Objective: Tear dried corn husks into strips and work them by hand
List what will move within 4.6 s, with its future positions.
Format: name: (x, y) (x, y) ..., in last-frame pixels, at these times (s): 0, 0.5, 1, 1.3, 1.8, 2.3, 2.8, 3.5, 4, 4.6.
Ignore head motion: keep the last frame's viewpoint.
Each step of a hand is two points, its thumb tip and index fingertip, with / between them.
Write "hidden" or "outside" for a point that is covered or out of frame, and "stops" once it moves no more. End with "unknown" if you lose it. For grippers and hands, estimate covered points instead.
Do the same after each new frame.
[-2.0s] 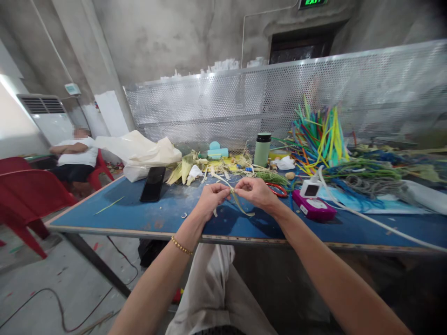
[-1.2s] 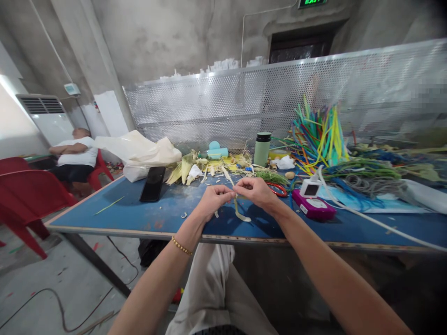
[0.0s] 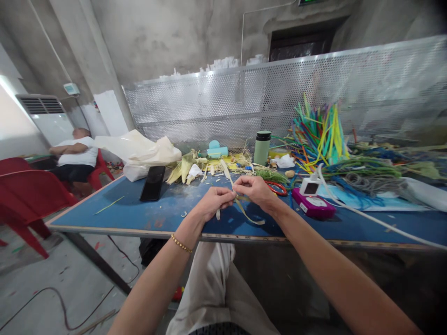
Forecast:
pale corn husk strips: (233, 192) (231, 192) (222, 185) (224, 185) (224, 184) (223, 184) (221, 185) (226, 185) stops
left hand: (238, 194)/(234, 203) (239, 199)/(239, 202) (225, 181)/(223, 180) (227, 182)/(226, 182) (227, 181)/(229, 181) (225, 180)/(226, 181) (225, 180)/(225, 182) (231, 189)/(229, 191) (230, 190)/(229, 191) (230, 186)/(231, 190)
right hand: (233, 187)/(235, 191) (232, 186)/(233, 191) (228, 189)/(230, 195) (224, 196)/(229, 201) (222, 194)/(228, 203) (223, 198)/(229, 205) (223, 194)/(228, 202) (228, 186)/(230, 184) stops

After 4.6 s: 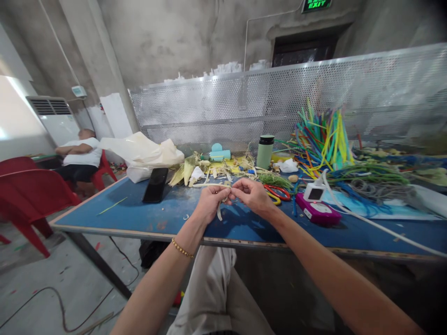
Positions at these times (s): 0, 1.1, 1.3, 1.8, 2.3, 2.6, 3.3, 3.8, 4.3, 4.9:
pale corn husk strips: (229, 189) (217, 191) (218, 192) (223, 191) (223, 190) (224, 190) (230, 187) (227, 185) (224, 186) (222, 187)
left hand: (233, 190)/(234, 194) (222, 183)/(220, 184) (221, 183)/(218, 185) (227, 184)/(226, 187) (228, 185)/(225, 187) (228, 185)/(227, 189) (237, 192)/(234, 193) (231, 187)/(229, 189) (229, 191)/(227, 193) (229, 192)/(226, 194)
right hand: (231, 189)/(233, 191) (233, 189)/(233, 194) (223, 201)/(228, 205) (226, 207)/(229, 212) (226, 209)/(230, 215) (223, 210)/(230, 216) (229, 183)/(230, 185) (225, 182)/(228, 184) (224, 186)/(225, 187) (223, 184)/(224, 187)

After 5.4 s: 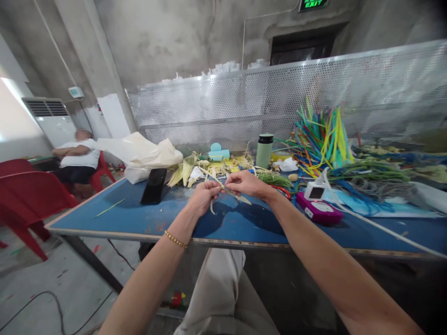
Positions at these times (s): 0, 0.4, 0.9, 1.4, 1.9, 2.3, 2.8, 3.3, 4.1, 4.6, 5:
left hand: (226, 189)/(221, 189) (226, 189)/(222, 189) (224, 188)/(222, 187) (223, 186)/(222, 186) (227, 188)/(223, 188) (222, 184)/(220, 183) (223, 183)/(221, 184) (223, 184)/(219, 186) (230, 191)/(225, 194) stops
right hand: (227, 188)/(227, 190) (226, 187)/(227, 189) (224, 188)/(226, 189) (225, 185)/(227, 189) (226, 180)/(227, 180) (222, 181)/(223, 184) (220, 184)/(223, 186) (224, 176)/(227, 181) (223, 183)/(224, 187) stops

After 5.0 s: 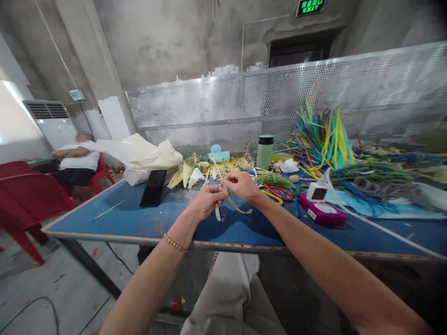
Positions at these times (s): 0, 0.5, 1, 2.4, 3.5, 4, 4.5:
pale corn husk strips: (224, 190) (221, 186) (223, 186) (215, 186) (214, 185) (215, 186) (219, 185)
left hand: (231, 194)/(226, 197) (224, 188)/(222, 189) (225, 189)/(221, 188) (218, 181)/(216, 182) (217, 181)/(217, 182) (217, 181)/(217, 182) (226, 184)/(223, 190)
right hand: (224, 182)/(224, 186) (226, 187)/(225, 190) (227, 187)/(225, 189) (218, 196)/(220, 200) (217, 201)/(222, 207) (213, 197)/(221, 204) (221, 185)/(223, 187)

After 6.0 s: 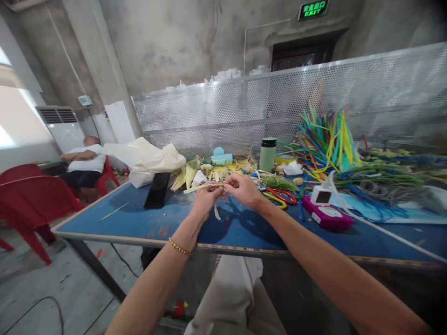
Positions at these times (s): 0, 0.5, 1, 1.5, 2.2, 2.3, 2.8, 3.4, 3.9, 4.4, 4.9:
pale corn husk strips: (221, 186) (222, 188) (225, 186) (228, 189) (228, 190) (228, 190) (229, 192) (228, 192) (229, 192) (225, 187) (225, 189)
left hand: (228, 188)/(226, 188) (227, 188)/(227, 191) (228, 190)/(228, 192) (231, 194)/(230, 198) (234, 195)/(233, 199) (234, 196)/(233, 200) (235, 197)/(234, 199) (232, 195)/(227, 198) (232, 195)/(228, 198) (224, 191)/(223, 192) (224, 193)/(225, 193)

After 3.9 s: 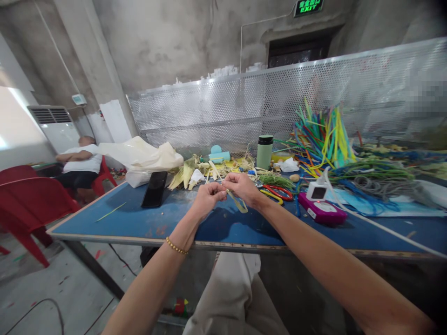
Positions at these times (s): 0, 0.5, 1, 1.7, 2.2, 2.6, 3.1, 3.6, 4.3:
pale corn husk strips: (226, 190) (223, 185) (223, 187) (222, 185) (219, 184) (218, 184) (218, 185) (219, 186) (225, 190)
left hand: (230, 193)/(225, 195) (222, 189)/(221, 190) (222, 191)/(222, 191) (225, 189)/(223, 192) (223, 186)/(221, 187) (223, 185)/(222, 189) (223, 185)/(219, 188) (222, 184)/(219, 188) (230, 192)/(227, 196)

